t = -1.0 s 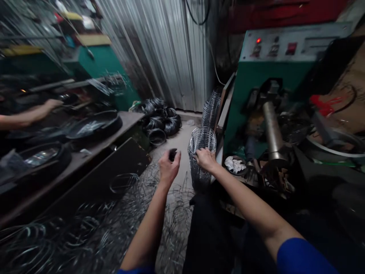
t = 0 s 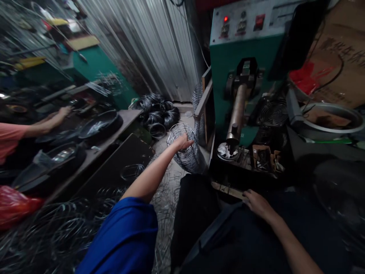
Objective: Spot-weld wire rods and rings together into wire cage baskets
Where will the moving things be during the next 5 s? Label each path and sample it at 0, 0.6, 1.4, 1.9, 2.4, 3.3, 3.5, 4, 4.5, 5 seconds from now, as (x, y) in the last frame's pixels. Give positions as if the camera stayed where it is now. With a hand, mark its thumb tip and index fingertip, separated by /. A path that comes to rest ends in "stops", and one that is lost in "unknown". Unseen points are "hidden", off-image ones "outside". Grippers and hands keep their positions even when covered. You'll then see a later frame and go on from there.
single wire cage basket: hidden (180, 125) (176, 142) (170, 136) (188, 150) (238, 192) (235, 194) (232, 183) (219, 180) (218, 175)
thin wire rod: hidden hidden hidden hidden hidden hidden hidden hidden (259, 176) (242, 179)
left hand: (193, 141)/(186, 138) (181, 130)/(175, 130) (176, 144)/(172, 146) (171, 138)/(170, 138) unknown

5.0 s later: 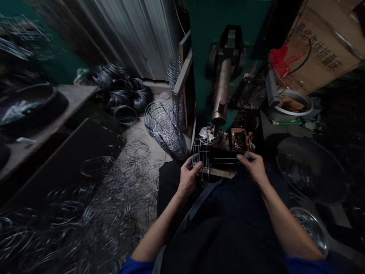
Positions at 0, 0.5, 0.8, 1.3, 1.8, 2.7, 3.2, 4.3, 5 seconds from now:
single wire cage basket: (201, 158) (207, 150) (212, 143) (213, 141) (214, 140) (211, 141) (207, 147) (215, 150) (216, 147)
thin wire rod: (224, 159) (221, 150) (221, 144) (222, 142) (222, 141) hidden hidden hidden hidden
left hand: (202, 163)/(198, 155) (208, 151)/(201, 144) (208, 144)/(202, 139) (209, 140)/(203, 136) (209, 137)/(203, 133) (213, 142)/(205, 139) (207, 153)/(199, 148) (206, 157)/(200, 150) (208, 152)/(201, 146)
right hand: (237, 155)/(248, 163) (233, 146)/(242, 152) (232, 140)/(242, 146) (233, 136)/(243, 142) (234, 133)/(244, 139) (284, 174)/(289, 175) (295, 172)/(300, 173) (239, 142)/(247, 151) (239, 138)/(246, 146)

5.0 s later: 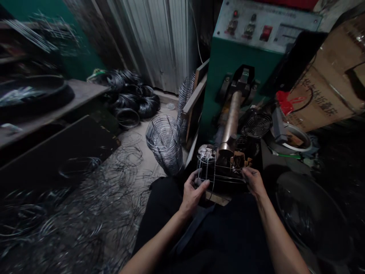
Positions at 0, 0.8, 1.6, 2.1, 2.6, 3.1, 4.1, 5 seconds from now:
single wire cage basket: (217, 174) (218, 175) (206, 209) (208, 198) (218, 180) (219, 175) (221, 171) (219, 167)
left hand: (209, 180)/(202, 170) (210, 181)/(203, 171) (189, 218)/(189, 193) (196, 204)/(193, 186) (208, 184)/(200, 167) (210, 179)/(202, 164) (210, 173)/(204, 164) (210, 169)/(204, 162)
right hand: (242, 168)/(248, 178) (245, 169)/(248, 178) (231, 207)/(227, 199) (235, 198)/(239, 198) unknown

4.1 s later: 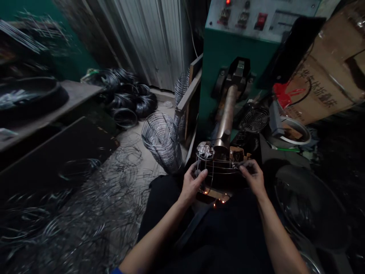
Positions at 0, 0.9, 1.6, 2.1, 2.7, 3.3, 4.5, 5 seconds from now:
single wire cage basket: (218, 167) (216, 163) (216, 161) (216, 161) (220, 216) (218, 223) (215, 214) (216, 214)
left hand: (206, 170)/(201, 161) (207, 167)/(201, 160) (207, 162)/(201, 157) (207, 160)/(201, 155) (190, 209)/(194, 221) (210, 186)/(213, 184) (202, 164)/(201, 165) (202, 164)/(202, 166)
right hand: (241, 167)/(245, 167) (231, 162)/(235, 169) (233, 159)/(236, 165) (232, 157)/(236, 164) (249, 192)/(244, 192) (232, 191)/(228, 184) (225, 165)/(222, 167) (225, 165)/(221, 165)

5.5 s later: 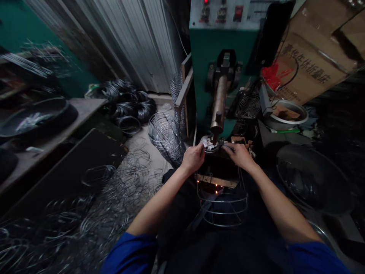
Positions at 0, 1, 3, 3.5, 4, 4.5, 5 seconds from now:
single wire cage basket: (221, 189) hidden (207, 198) (220, 181) (212, 173) (208, 165) (208, 159)
small metal clip: hidden hidden hidden hidden (313, 196) (229, 157) (223, 152)

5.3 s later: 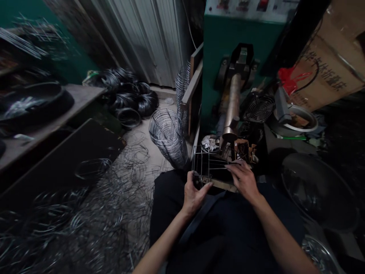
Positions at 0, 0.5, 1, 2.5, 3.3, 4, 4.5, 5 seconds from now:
single wire cage basket: (213, 167) (213, 168) (209, 161) (220, 156) (222, 150) (211, 161) (208, 158) (208, 158)
left hand: (210, 183)/(199, 176) (210, 181)/(199, 173) (205, 176)/(194, 171) (220, 168)/(208, 161) (223, 160)/(211, 154) (207, 172)/(196, 168) (205, 169)/(194, 166) (204, 167)/(194, 164)
right hand: (232, 170)/(224, 167) (233, 170)/(226, 166) (230, 163)/(221, 159) (241, 158)/(234, 155) (242, 154)/(236, 152) (231, 162)/(222, 159) (228, 159)/(219, 156) (230, 156)/(226, 155)

